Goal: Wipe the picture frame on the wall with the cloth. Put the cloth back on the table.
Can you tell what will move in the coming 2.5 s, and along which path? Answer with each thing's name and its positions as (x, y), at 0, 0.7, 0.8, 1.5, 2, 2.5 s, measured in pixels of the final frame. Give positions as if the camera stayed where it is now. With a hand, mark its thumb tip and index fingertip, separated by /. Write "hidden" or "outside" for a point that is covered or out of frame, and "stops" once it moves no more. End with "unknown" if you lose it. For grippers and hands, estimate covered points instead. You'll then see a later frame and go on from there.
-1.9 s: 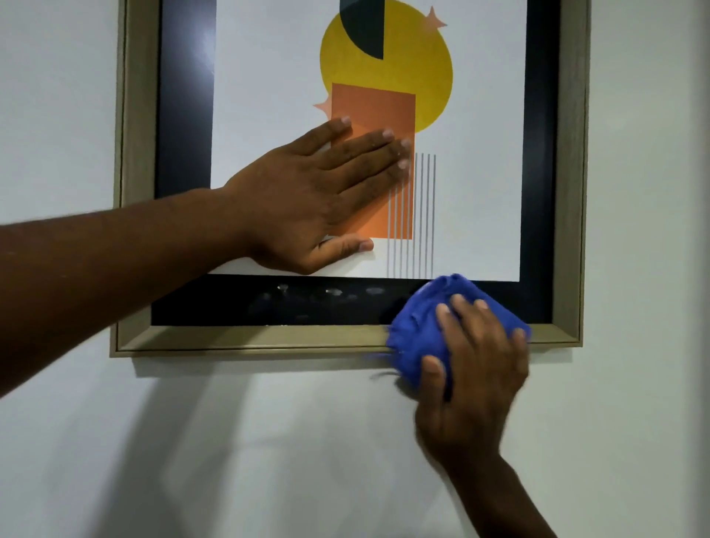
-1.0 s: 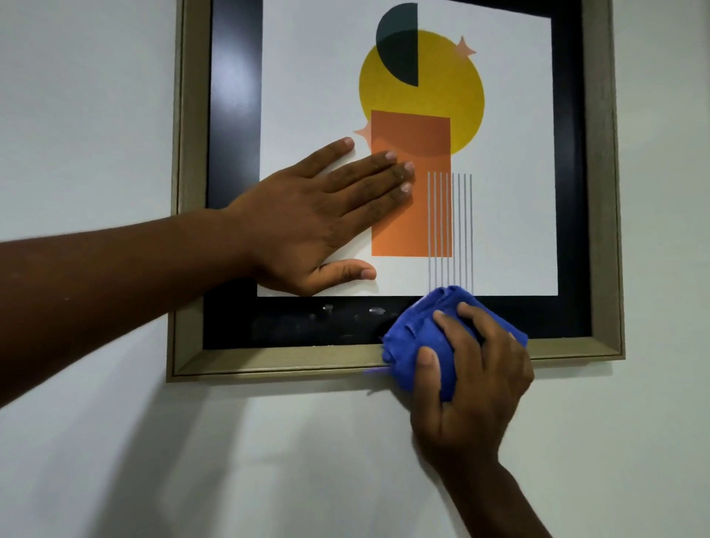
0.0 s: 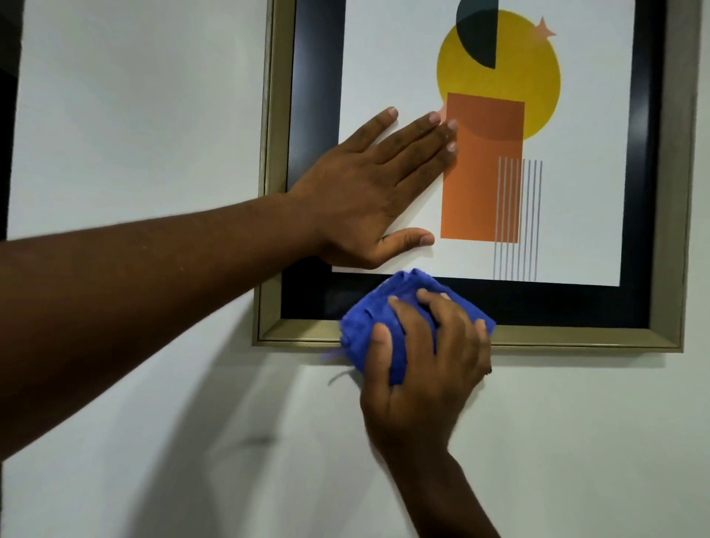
blue cloth: (412, 325) (363, 325) (331, 329) (378, 340) (415, 349) (539, 434)
left hand: (434, 231)/(451, 135) (428, 214)/(440, 124) (428, 213)/(439, 126) (423, 212)/(436, 130) (391, 333)/(361, 309) (497, 442)/(497, 444)
right hand: (393, 325)/(405, 303) (332, 325)/(349, 297) (302, 328)/(317, 301) (374, 331)/(369, 315) (417, 352)/(451, 299) (571, 455)/(592, 402)

